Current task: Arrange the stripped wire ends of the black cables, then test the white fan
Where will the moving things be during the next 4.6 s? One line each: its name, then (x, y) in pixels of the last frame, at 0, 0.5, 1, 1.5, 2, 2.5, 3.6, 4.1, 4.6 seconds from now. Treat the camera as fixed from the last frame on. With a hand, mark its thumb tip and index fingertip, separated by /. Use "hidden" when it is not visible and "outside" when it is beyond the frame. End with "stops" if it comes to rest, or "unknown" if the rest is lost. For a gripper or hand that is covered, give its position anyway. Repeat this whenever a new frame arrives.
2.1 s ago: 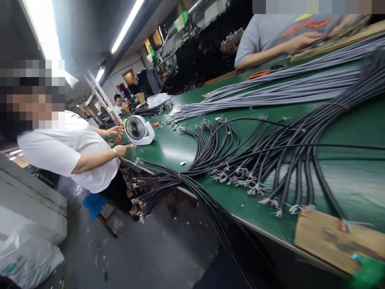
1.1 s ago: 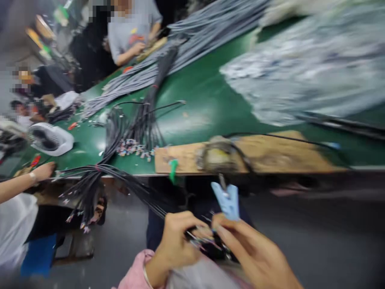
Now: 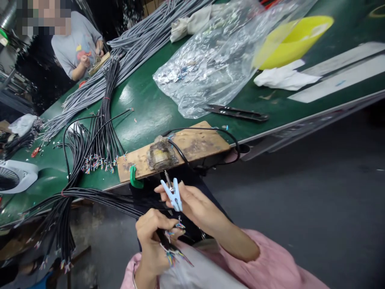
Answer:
black cables with stripped coloured wire ends: (165, 239) (168, 230) (156, 229) (157, 235) (157, 240) (156, 239) (159, 240) (165, 252) (165, 250)
left hand: (182, 225)/(178, 234) (178, 213)/(175, 228) (171, 224)/(176, 222) (169, 231)/(172, 231) (163, 226)/(171, 239) (164, 225)/(170, 242) (171, 226)/(168, 218) (178, 242)/(180, 246) (181, 240)/(182, 245)
right hand: (178, 182)/(167, 199) (175, 180)/(164, 197) (192, 200)/(185, 205) (176, 226)/(160, 221) (167, 225)/(167, 230) (168, 223)/(166, 225) (174, 218)/(169, 224) (187, 220)/(179, 231) (185, 227)/(173, 235)

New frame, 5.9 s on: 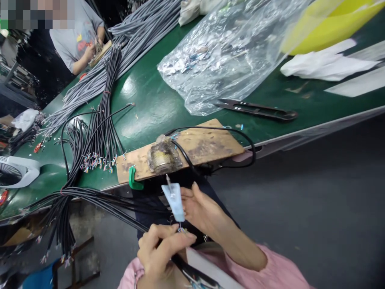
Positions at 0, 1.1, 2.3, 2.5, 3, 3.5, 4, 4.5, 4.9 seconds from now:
black cables with stripped coloured wire ends: (180, 262) (164, 251) (163, 265) (165, 276) (161, 258) (157, 250) (163, 237) (160, 239) (162, 235)
left hand: (185, 235)/(191, 235) (176, 240)/(174, 244) (177, 260)/(186, 244) (183, 280)/(195, 272) (179, 254)/(178, 244) (179, 239)/(176, 250) (180, 219)/(179, 234) (185, 239)/(181, 233) (169, 234)/(168, 239)
right hand: (191, 184)/(173, 196) (175, 235)/(175, 246) (183, 245)/(182, 251) (182, 243)/(188, 249) (188, 246)/(177, 255) (180, 192)/(160, 203) (180, 183)/(164, 209) (198, 209)/(189, 220) (184, 225)/(181, 234)

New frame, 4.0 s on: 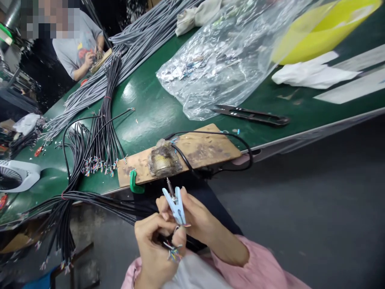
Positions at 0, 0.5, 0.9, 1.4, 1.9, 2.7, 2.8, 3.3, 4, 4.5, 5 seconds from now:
black cables with stripped coloured wire ends: (165, 241) (162, 243) (164, 240) (165, 257) (179, 264) (168, 263) (165, 261) (160, 262) (165, 264) stops
left hand: (181, 223)/(180, 238) (187, 242)/(183, 237) (171, 239)/(170, 244) (176, 249)/(175, 258) (182, 249)/(193, 255) (179, 250)/(181, 244) (176, 251)/(178, 243) (174, 254)/(171, 239) (182, 281)/(195, 282) outside outside
right hand: (180, 187)/(166, 212) (199, 212)/(191, 224) (185, 229)/(183, 238) (194, 244)/(183, 244) (215, 240)/(204, 246) (189, 246)/(186, 254) (187, 245)/(185, 253) (181, 245)/(179, 252) (192, 241)/(187, 249) (190, 261)/(179, 257) (191, 262)/(177, 260)

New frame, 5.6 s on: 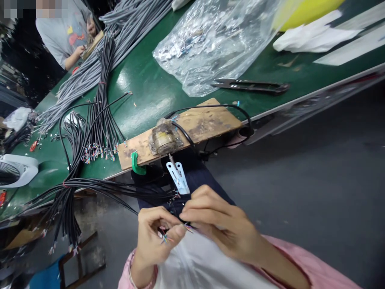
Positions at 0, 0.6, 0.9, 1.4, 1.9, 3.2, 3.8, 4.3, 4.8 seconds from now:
black cables with stripped coloured wire ends: (164, 230) (172, 225) (173, 226) (172, 229) (175, 234) (166, 209) (169, 212) (162, 209) (164, 213)
left hand: (188, 224)/(183, 233) (197, 220)/(188, 228) (199, 220)/(190, 226) (191, 219)/(190, 220) (196, 225)/(194, 229) (182, 197)/(181, 210) (190, 205)/(186, 209) (179, 207)/(172, 207) (172, 202)/(176, 207)
right hand: (197, 221)/(183, 220) (197, 203)/(192, 214) (201, 214)/(198, 223) (203, 218)/(196, 226) (190, 213)/(199, 229) (170, 161)/(167, 178) (192, 171)/(191, 189) (177, 203)/(170, 202) (183, 197)/(178, 204)

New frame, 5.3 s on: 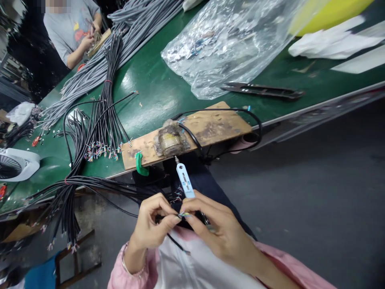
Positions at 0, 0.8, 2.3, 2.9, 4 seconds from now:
black cables with stripped coloured wire ends: (168, 217) (169, 215) (178, 219) (176, 220) (161, 234)
left hand: (185, 217)/(176, 224) (180, 211)/(182, 198) (186, 224)/(194, 238) (181, 212)/(201, 212) (147, 216)/(150, 210)
right hand: (185, 209)/(183, 221) (183, 203)/(180, 213) (193, 216)/(183, 216) (180, 164)/(169, 179) (194, 198)/(191, 200)

